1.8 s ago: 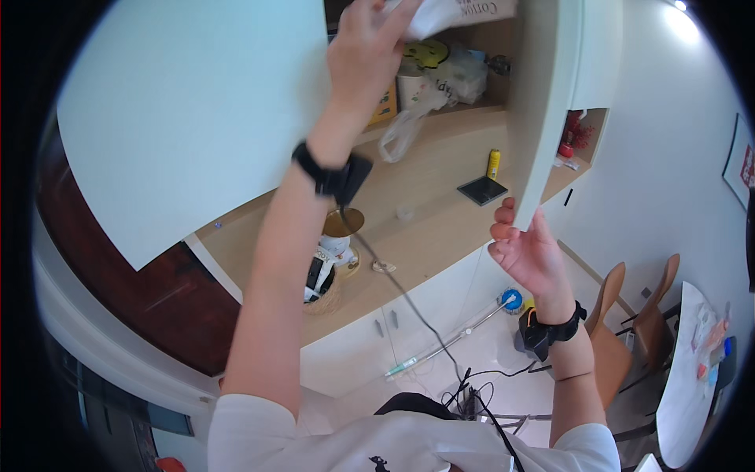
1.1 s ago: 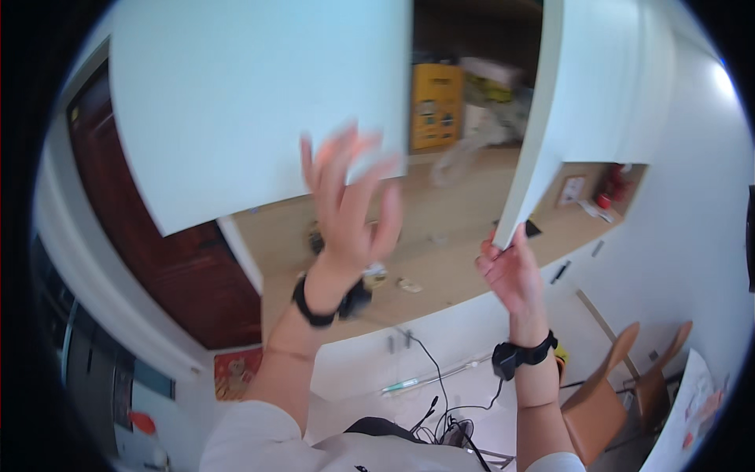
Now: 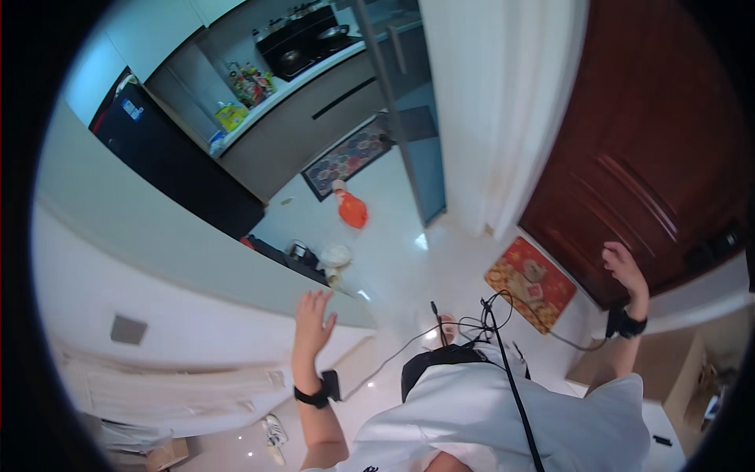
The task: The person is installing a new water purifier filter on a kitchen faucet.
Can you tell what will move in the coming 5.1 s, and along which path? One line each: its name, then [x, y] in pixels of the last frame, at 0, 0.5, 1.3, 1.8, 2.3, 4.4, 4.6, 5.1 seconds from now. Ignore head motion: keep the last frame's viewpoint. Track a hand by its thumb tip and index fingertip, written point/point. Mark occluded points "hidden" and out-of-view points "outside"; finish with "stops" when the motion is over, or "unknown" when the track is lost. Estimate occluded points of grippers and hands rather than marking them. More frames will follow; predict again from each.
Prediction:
gray plastic mailer bag: hidden hidden [486, 27] [486, 27] [486, 27] [456, 2] stops
left hand: [337, 316]/[332, 292] [297, 213]/[293, 198] [307, 102]/[310, 96] [367, 52]/[372, 49] [414, 27]/[420, 26] outside outside outside
right hand: [604, 250]/[604, 243] [301, 186]/[292, 183] [401, 53]/[401, 53] [440, 37]/[441, 37] [476, 32]/[477, 34] outside outside outside

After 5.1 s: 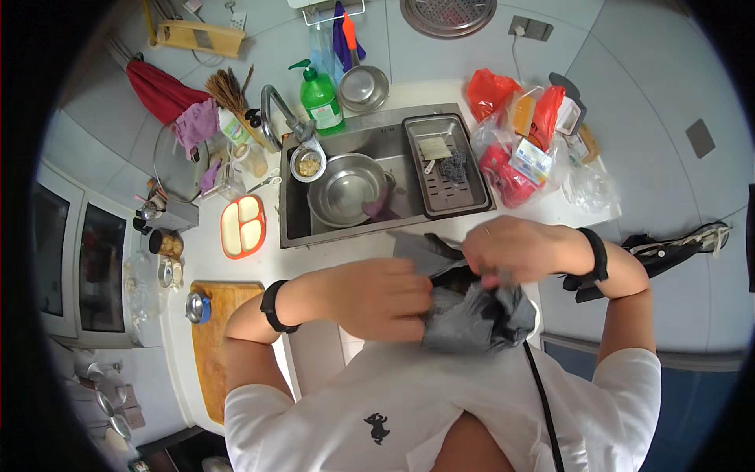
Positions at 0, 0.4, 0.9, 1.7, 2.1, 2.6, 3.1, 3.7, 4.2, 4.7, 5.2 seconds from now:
gray plastic mailer bag: [466, 301] [444, 266] [428, 238] [422, 230] [408, 251] [389, 245] [398, 244] [500, 235] [607, 180] [586, 184] [586, 181]
colorful plastic-wrapped packet: hidden [458, 259] [445, 253] [473, 195] hidden hidden hidden hidden hidden hidden hidden
small white and blue box: [531, 162] [531, 162] [531, 162] [531, 162] [531, 162] [531, 162] [531, 162] [531, 162] [531, 162] [530, 162] [522, 143]
left hand: [413, 331]/[401, 322] [343, 303]/[323, 318] [398, 261]/[395, 268] [403, 241]/[409, 238] [406, 283]/[403, 273] [394, 276]/[390, 255] [398, 280]/[406, 253] [495, 250]/[491, 222] [552, 198]/[560, 179] [508, 159]/[520, 142] [519, 161]/[520, 135]
right hand: [473, 270]/[479, 264] [554, 282]/[580, 277] [440, 238]/[446, 192] [485, 209]/[504, 187] [430, 257]/[439, 236] [424, 269]/[422, 237] [431, 237]/[431, 229] [512, 257]/[510, 234] [613, 196]/[616, 195] [588, 198]/[597, 189] [582, 196]/[595, 187]

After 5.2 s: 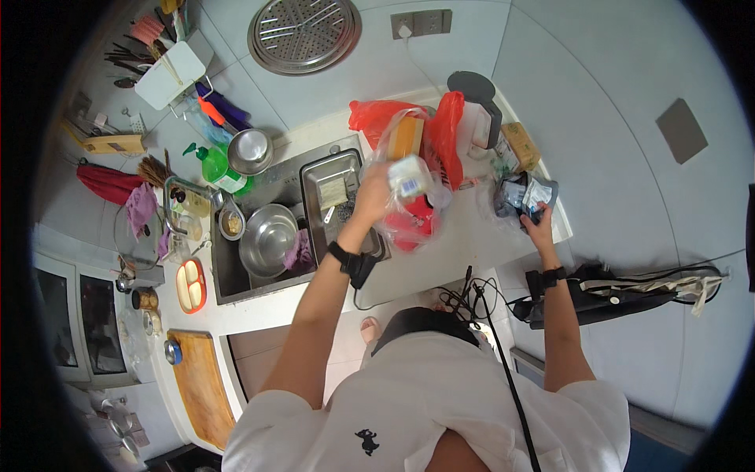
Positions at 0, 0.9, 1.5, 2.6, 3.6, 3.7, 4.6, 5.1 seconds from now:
small white and blue box: [408, 179] [487, 244] [479, 244] stops
clear plastic bag with red contents: [407, 206] [407, 206] [401, 195] [401, 198] [410, 189] stops
cardboard box with orange tape: [405, 137] [405, 137] [405, 137] [449, 162] [217, 312] [219, 314] [221, 310] [229, 295]
left hand: [408, 201]/[405, 169] [469, 235]/[475, 203] [438, 258]/[439, 248] [375, 237]/[374, 218] [238, 321]/[191, 308] [239, 326]/[195, 312] [242, 321]/[202, 304] [249, 313]/[212, 290]
right hand: [520, 216]/[539, 202] [484, 260]/[493, 236] [450, 204]/[449, 180] [476, 145]/[458, 140] [169, 104]/[172, 98] [167, 78]/[171, 73] [162, 88]/[159, 65] [247, 307]/[222, 266]

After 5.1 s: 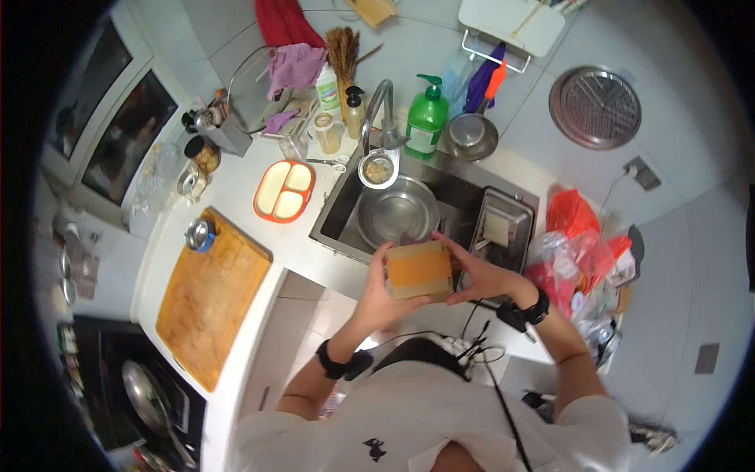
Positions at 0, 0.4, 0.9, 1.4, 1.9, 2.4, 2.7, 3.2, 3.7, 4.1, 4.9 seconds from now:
cardboard box with orange tape: [419, 270] [329, 246] [273, 227] [291, 206] [440, 264] [468, 306] [463, 316] [452, 301] [443, 255] [459, 296] [460, 308]
white-handled scissors: [328, 162] [328, 162] [339, 163] [364, 194] [503, 338] [529, 390] [525, 395] [559, 395] [559, 414] [550, 396] [542, 388]
left hand: [425, 301]/[389, 244] [347, 270]/[302, 228] [283, 250]/[247, 211] [303, 232]/[268, 186] [439, 290]/[421, 234] [464, 326]/[452, 284] [458, 335]/[443, 298] [459, 329]/[427, 278] [405, 247]/[446, 233] [436, 261]/[477, 276] [446, 274]/[473, 284]
right hand: [449, 304]/[434, 237] [392, 234]/[387, 225] [353, 173]/[356, 163] [373, 208]/[384, 207] [491, 360]/[476, 369] [502, 392]/[500, 397] [500, 396]/[491, 396] [528, 389]/[517, 382] [548, 416]/[521, 408] [528, 402]/[551, 379] [521, 391]/[547, 376]

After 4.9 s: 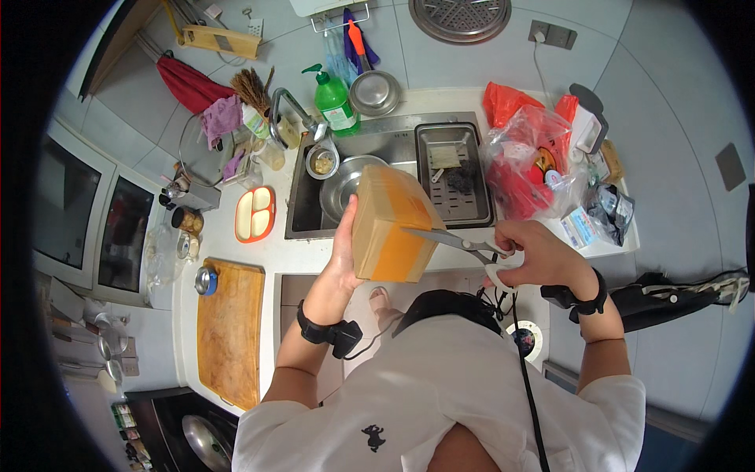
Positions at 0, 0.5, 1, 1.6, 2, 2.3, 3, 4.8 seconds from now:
cardboard box with orange tape: [394, 224] [400, 217] [383, 204] [376, 208] [379, 216] stops
white-handled scissors: [470, 245] [484, 253] [477, 265] [477, 262] [464, 261] [457, 262] [442, 256] [472, 247]
left hand: [351, 194]/[393, 196] [355, 193]/[397, 194] [327, 201]/[358, 180] [317, 211]/[346, 184] [316, 229]/[336, 193] unknown
right hand: [492, 279]/[517, 250] [493, 275]/[508, 261] [498, 292]/[494, 304] [506, 291]/[498, 304] [485, 290]/[479, 306] [475, 298]/[467, 305] [464, 291]/[466, 299] [487, 274]/[506, 284]

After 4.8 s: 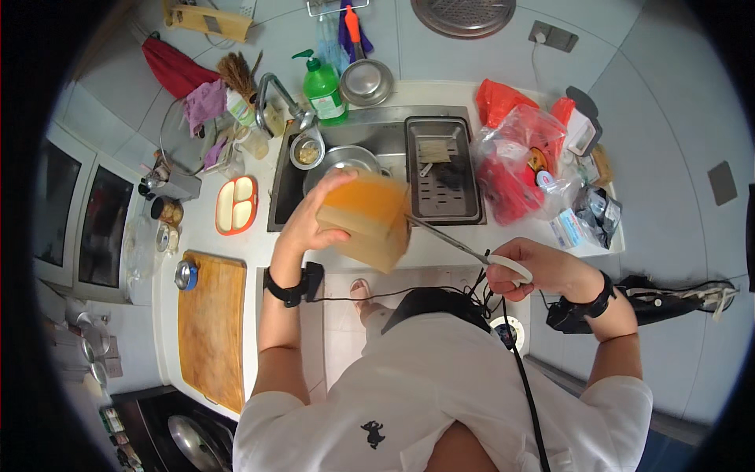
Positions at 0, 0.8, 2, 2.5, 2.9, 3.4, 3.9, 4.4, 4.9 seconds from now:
cardboard box with orange tape: [366, 218] [398, 229] [412, 221] [421, 217] [433, 231] [433, 232] [437, 233] [439, 228] [437, 235]
white-handled scissors: [474, 254] [495, 235] [503, 233] [503, 233] [503, 233] hidden hidden hidden hidden
white printed card: hidden hidden hidden [421, 215] [431, 229] [439, 235] [444, 237] [433, 235] [538, 242]
small wrapped faucet filter part: hidden hidden hidden hidden hidden hidden [422, 246] [417, 229] [411, 210]
left hand: [340, 241]/[344, 174] [357, 220]/[364, 195] [415, 236]/[378, 184] [386, 210]/[395, 206] [415, 232]/[409, 211] [415, 259]/[421, 256] [394, 266]/[408, 250] [421, 254]/[418, 239] [410, 224]/[401, 216]
right hand: [484, 278]/[502, 288] [500, 249]/[507, 243] [435, 227]/[446, 221] [450, 214]/[446, 203] [445, 234]/[442, 229] [443, 225]/[446, 201] [471, 224]/[468, 218] [438, 244]/[442, 230] [545, 243]/[547, 243]

